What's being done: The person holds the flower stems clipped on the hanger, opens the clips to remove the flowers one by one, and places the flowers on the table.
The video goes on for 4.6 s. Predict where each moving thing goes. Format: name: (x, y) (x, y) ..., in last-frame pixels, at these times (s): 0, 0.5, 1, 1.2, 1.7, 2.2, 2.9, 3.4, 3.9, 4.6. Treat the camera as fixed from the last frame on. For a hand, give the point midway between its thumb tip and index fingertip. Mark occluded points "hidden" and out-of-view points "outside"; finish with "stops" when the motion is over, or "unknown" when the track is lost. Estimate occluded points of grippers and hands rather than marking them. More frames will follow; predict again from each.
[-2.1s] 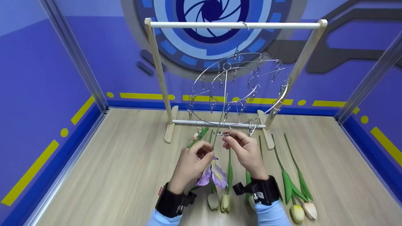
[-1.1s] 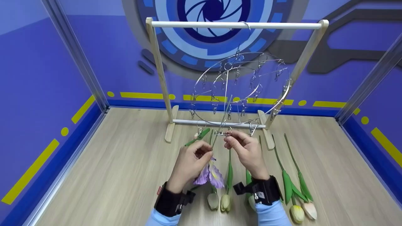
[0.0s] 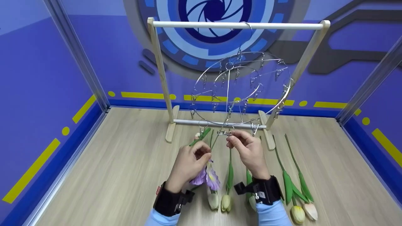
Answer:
purple iris flower: (209, 169) (208, 169) (207, 170) (206, 170) (204, 171) (200, 173) (195, 179) (192, 178) (194, 171) (197, 165)
left hand: (212, 156) (212, 157) (211, 156) (210, 157) (208, 157) (205, 159) (200, 166) (198, 168) (199, 164) (196, 161)
right hand: (232, 139) (232, 138) (232, 137) (233, 136) (233, 136) (232, 136) (230, 138) (235, 145) stops

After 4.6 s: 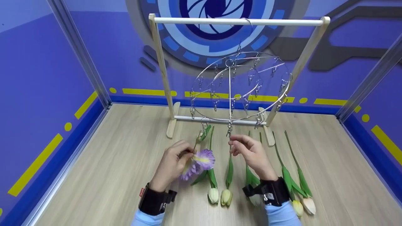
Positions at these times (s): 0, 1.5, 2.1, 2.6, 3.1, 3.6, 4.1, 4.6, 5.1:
purple iris flower: (197, 159) (184, 162) (188, 162) (189, 163) (189, 164) (190, 165) (184, 167) stops
left hand: (197, 156) (183, 152) (187, 157) (186, 159) (187, 161) (187, 161) (184, 155) (184, 150) (194, 147)
right hand: (234, 143) (228, 148) (223, 152) stops

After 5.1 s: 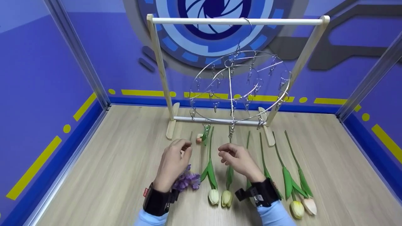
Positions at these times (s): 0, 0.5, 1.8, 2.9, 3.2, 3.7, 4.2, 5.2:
cream tulip with green leaves: (205, 135) (205, 135) (209, 137) (208, 141) (208, 141) (209, 142) (212, 143) (217, 151)
left hand: (194, 148) (207, 144) (213, 143) (212, 144) (212, 144) (212, 146) (214, 149) (223, 152)
right hand: (221, 154) (221, 151) (218, 147) (221, 145) (220, 145) (219, 146) (222, 143) (226, 139)

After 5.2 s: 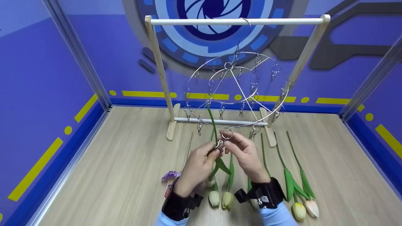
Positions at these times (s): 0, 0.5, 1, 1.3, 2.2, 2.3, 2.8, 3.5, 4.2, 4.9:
left hand: (223, 154) (221, 155) (224, 157) (224, 162) (223, 159) (223, 159) (223, 159) (221, 160) stops
right hand: (226, 140) (226, 140) (229, 139) (230, 138) (234, 138) stops

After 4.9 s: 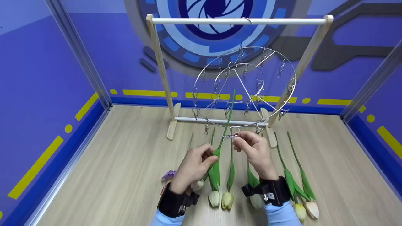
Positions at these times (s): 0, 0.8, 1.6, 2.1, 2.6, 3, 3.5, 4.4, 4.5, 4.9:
cream tulip with green leaves: (219, 148) (216, 147) (214, 147) (212, 147) (207, 146) (201, 145) (195, 144) (174, 139) (171, 139) (165, 138)
left hand: (219, 159) (217, 158) (216, 158) (215, 157) (209, 156) (205, 155) (199, 154) (178, 148) (175, 147) (169, 147)
right hand: (236, 140) (237, 140) (237, 136) (236, 136) (234, 139) (240, 142) (246, 145) (244, 149) stops

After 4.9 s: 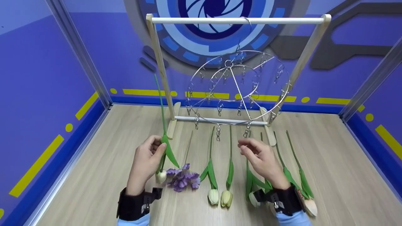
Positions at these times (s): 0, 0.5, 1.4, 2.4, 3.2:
cream tulip with green leaves: (165, 136) (164, 139) (165, 147) (170, 153) (168, 155)
left hand: (169, 145) (167, 148) (167, 152) (168, 156) (166, 157)
right hand: (242, 147) (238, 148) (237, 149) (233, 151) (232, 152)

